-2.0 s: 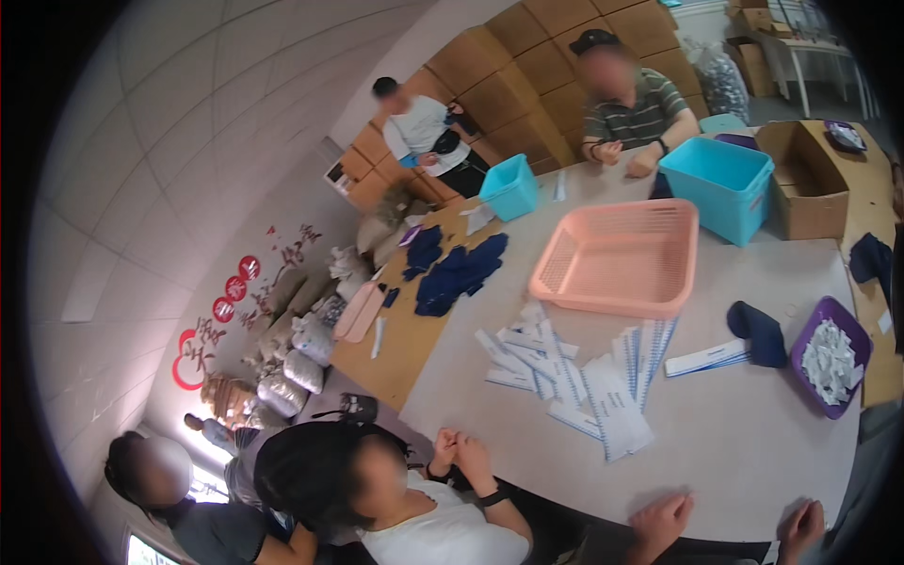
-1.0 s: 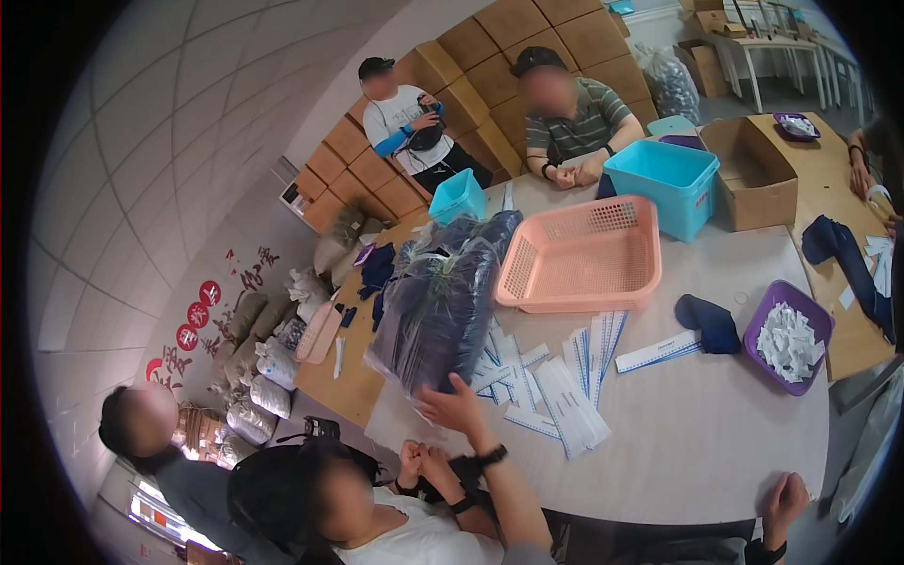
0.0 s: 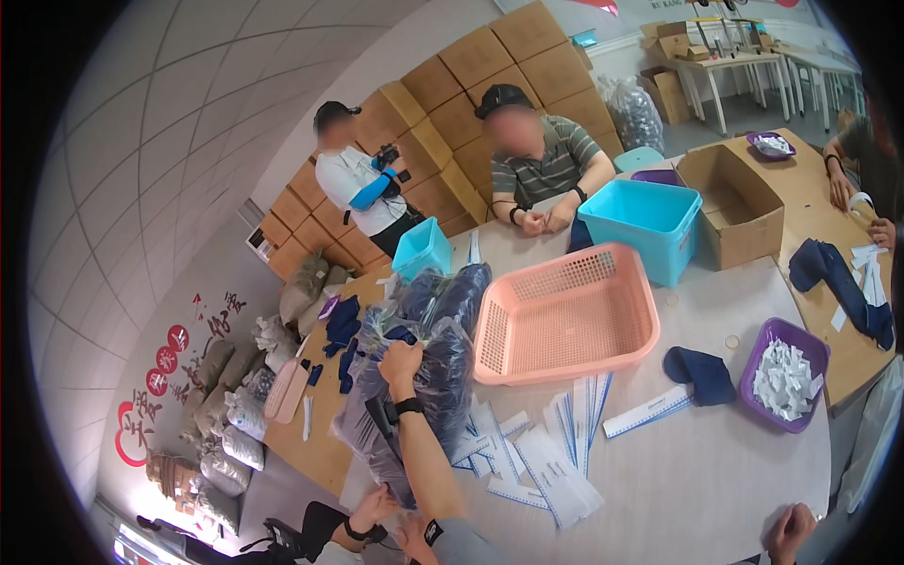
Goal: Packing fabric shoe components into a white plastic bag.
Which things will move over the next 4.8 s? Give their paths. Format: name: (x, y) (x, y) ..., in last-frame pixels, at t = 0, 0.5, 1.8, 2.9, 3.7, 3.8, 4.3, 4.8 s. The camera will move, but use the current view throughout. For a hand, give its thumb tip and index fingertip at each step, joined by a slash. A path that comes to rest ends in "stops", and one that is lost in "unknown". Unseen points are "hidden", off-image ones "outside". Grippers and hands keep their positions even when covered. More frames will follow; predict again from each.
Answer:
plastic-wrapped bundle of navy fabric pieces: (410, 395) (432, 426) (429, 509) (430, 485) (449, 473) (451, 471) (461, 475) (465, 471)
left hand: (379, 481)/(389, 488) (441, 353)/(422, 339) (476, 470)/(450, 456) (488, 472)/(486, 456) (510, 453)/(500, 465) (514, 452)/(501, 466) (522, 461)/(497, 476) (514, 479)/(515, 479)
right hand: (786, 505)/(787, 517) (792, 509)/(792, 523) (550, 548)/(556, 544) (507, 472)/(516, 462) (528, 488)/(529, 470) (530, 490)/(537, 471) (537, 500)/(549, 496) (532, 493)/(541, 488)

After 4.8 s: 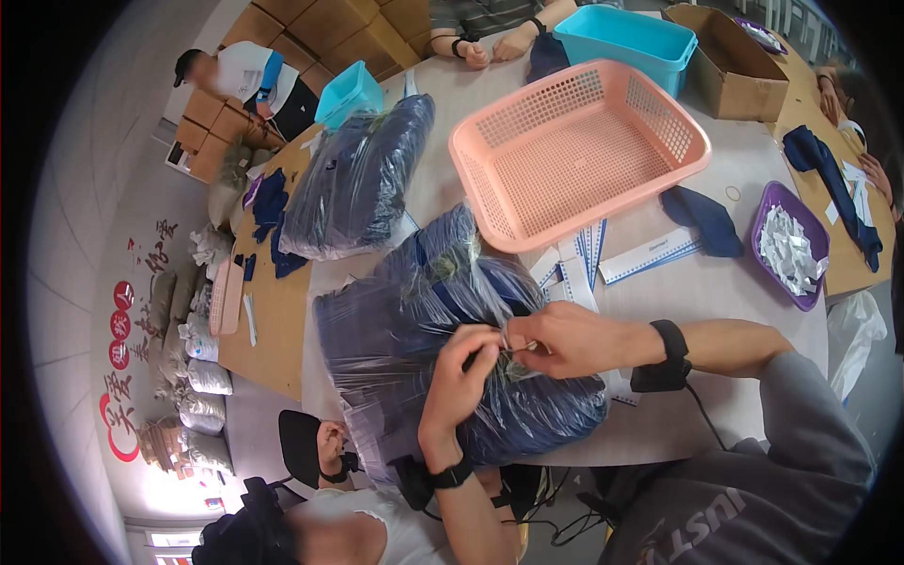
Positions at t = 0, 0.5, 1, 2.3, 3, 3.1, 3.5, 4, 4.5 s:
plastic-wrapped bundle of navy fabric pieces: (445, 353) (449, 360) (457, 359) (457, 362) (465, 359) (467, 364) (474, 366) (464, 371) (465, 370)
left hand: (495, 346)/(494, 346) (503, 372)/(502, 358) (508, 321)/(485, 343) (552, 408)/(543, 404) (545, 409)/(530, 417) (531, 411)/(521, 415) (516, 404)/(506, 407) (519, 416)/(511, 405) (524, 414)/(514, 402)
right hand: (524, 363)/(534, 354) (534, 406)/(538, 387) (542, 390)/(572, 379) (510, 379)/(504, 365) (504, 379)/(506, 364) (514, 376)/(513, 365) (538, 419)/(535, 412) (552, 415)/(552, 397) (557, 414)/(539, 397)

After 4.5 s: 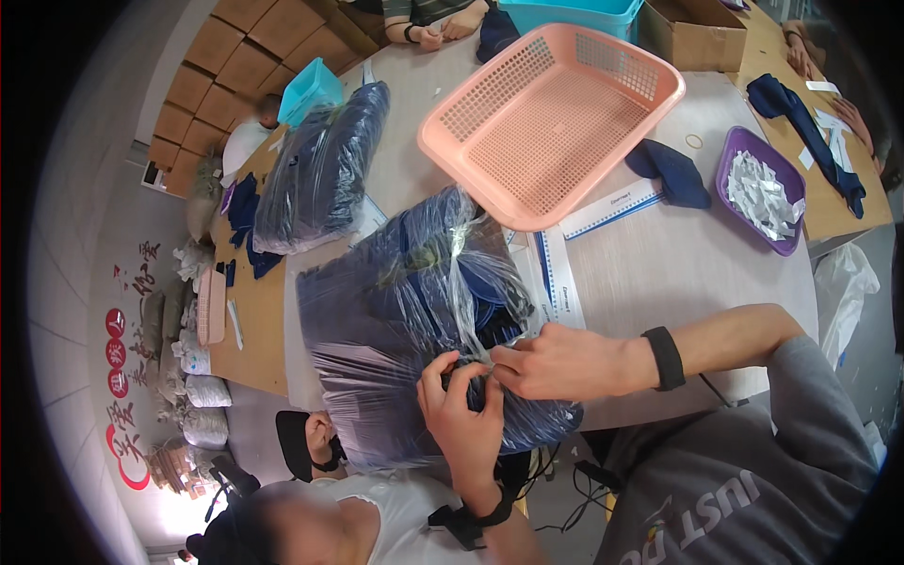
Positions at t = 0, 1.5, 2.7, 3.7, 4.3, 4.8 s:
plastic-wrapped bundle of navy fabric pieces: (428, 339) (418, 336) (422, 329) (419, 322) (427, 324) (434, 321)
left hand: (493, 379)/(481, 368) (491, 360)/(409, 360) (469, 332)/(425, 352) (458, 324)/(417, 340) (475, 308)/(429, 281) (470, 271)/(474, 249)
right hand: (526, 377)/(505, 360) (484, 349)/(473, 335) (479, 333)/(447, 297) (466, 319)/(476, 316) (498, 306)/(513, 299) (517, 359)/(545, 340)

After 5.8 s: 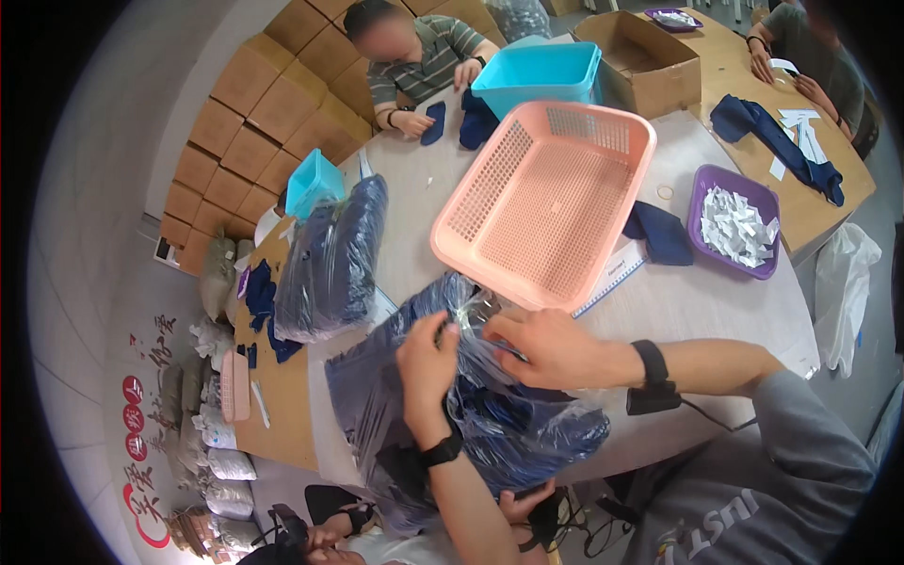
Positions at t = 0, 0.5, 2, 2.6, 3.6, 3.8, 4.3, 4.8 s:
plastic-wrapped bundle of navy fabric pieces: (452, 403) (461, 407) (464, 414) (461, 424) (462, 426) (460, 425) (463, 429) (455, 433)
left hand: (451, 329)/(443, 315) (465, 354)/(454, 346) (498, 363)/(404, 348) (487, 372)/(398, 384) (478, 399)/(442, 414) (471, 409)/(438, 422) (455, 390)/(441, 382) (458, 386)/(412, 365)
right hand: (502, 356)/(499, 338) (494, 354)/(482, 332) (487, 393)/(502, 387) (491, 381)/(491, 393) (475, 369)/(522, 368) (479, 371)/(525, 366) (441, 401)/(436, 374) (429, 390)/(450, 388)

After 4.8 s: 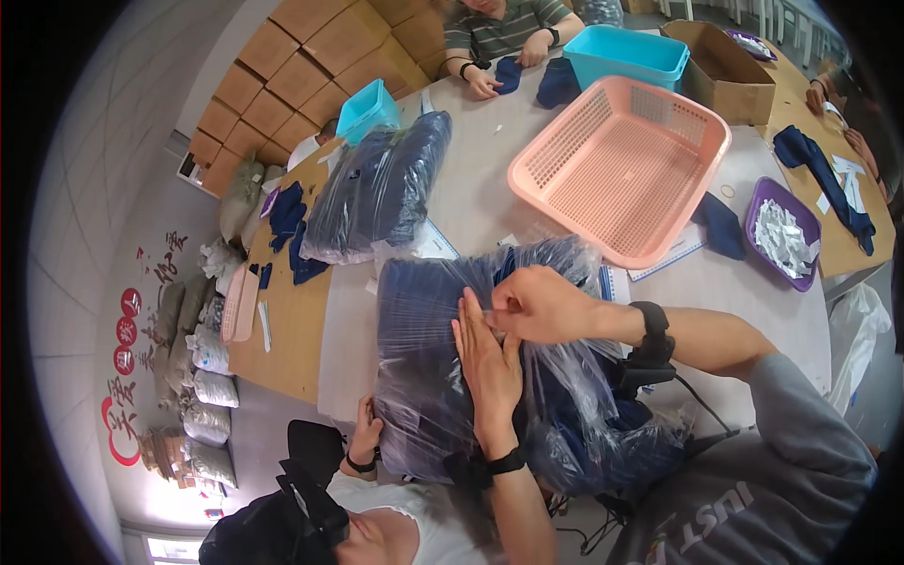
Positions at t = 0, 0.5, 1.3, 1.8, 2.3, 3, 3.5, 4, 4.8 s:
plastic-wrapped bundle of navy fabric pieces: (508, 370) (525, 363) (561, 341) (561, 341) (561, 341) (561, 341) (561, 341) (561, 341) (516, 290)
pink perforated plastic basket: (620, 169) (620, 169) (620, 169) (620, 169) (620, 169) (600, 154) (551, 141) (557, 133) (557, 133)
stack of white and blue paper strips: (616, 287) (616, 287) (616, 287) (616, 287) (616, 287) (616, 287) (616, 287) (616, 287) (610, 350)
left hand: (514, 323)/(468, 293) (468, 323)/(425, 313) (695, 460)/(681, 432) (725, 476)/(717, 454) (683, 417)/(660, 401) (585, 237)/(546, 225) (502, 205)/(485, 199) (655, 339)/(630, 326) (600, 329)/(570, 322)
right hand: (492, 317)/(513, 320) (605, 267)/(639, 265) (753, 337)/(751, 281) (774, 387)/(773, 372) (769, 396)/(775, 396) (770, 391)/(777, 394) (763, 385)/(771, 388) (763, 388)/(770, 389) (771, 387)/(779, 391)

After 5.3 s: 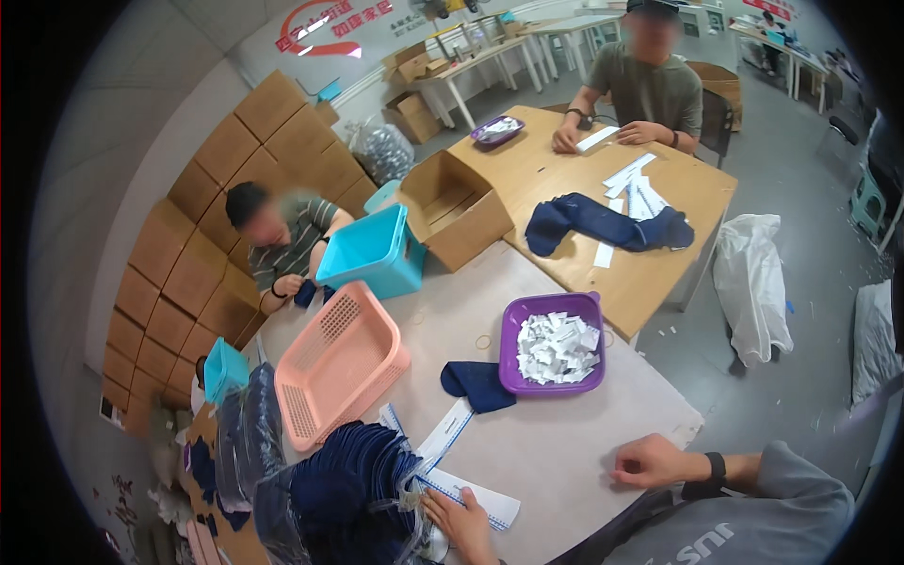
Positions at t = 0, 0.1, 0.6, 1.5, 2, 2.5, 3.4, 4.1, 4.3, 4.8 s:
stack of white and blue paper strips: (477, 500) (481, 495) (531, 452) (519, 457) (519, 457) (519, 457) hidden hidden hidden hidden
white woven plastic sack: (751, 287) (751, 287) (751, 287) (751, 287) (751, 287) (751, 287) (751, 287) (762, 289) (753, 286) (764, 270)
left hand: (469, 492)/(427, 492) (475, 490)/(432, 488) (531, 452)/(486, 440) (572, 514)/(557, 511) (569, 513)/(556, 515) (570, 512)/(556, 514) (670, 459)/(650, 423) (656, 447)/(646, 404) (649, 453)/(642, 412) (665, 454)/(654, 418)
right hand: (617, 475)/(628, 470) (619, 476)/(628, 471) (670, 433)/(672, 415) (614, 200)/(613, 193) (601, 223)/(598, 220) (602, 222)/(601, 218) (751, 306)/(751, 307) (742, 366)/(749, 377) (755, 359)/(753, 365) (793, 315)/(794, 310)

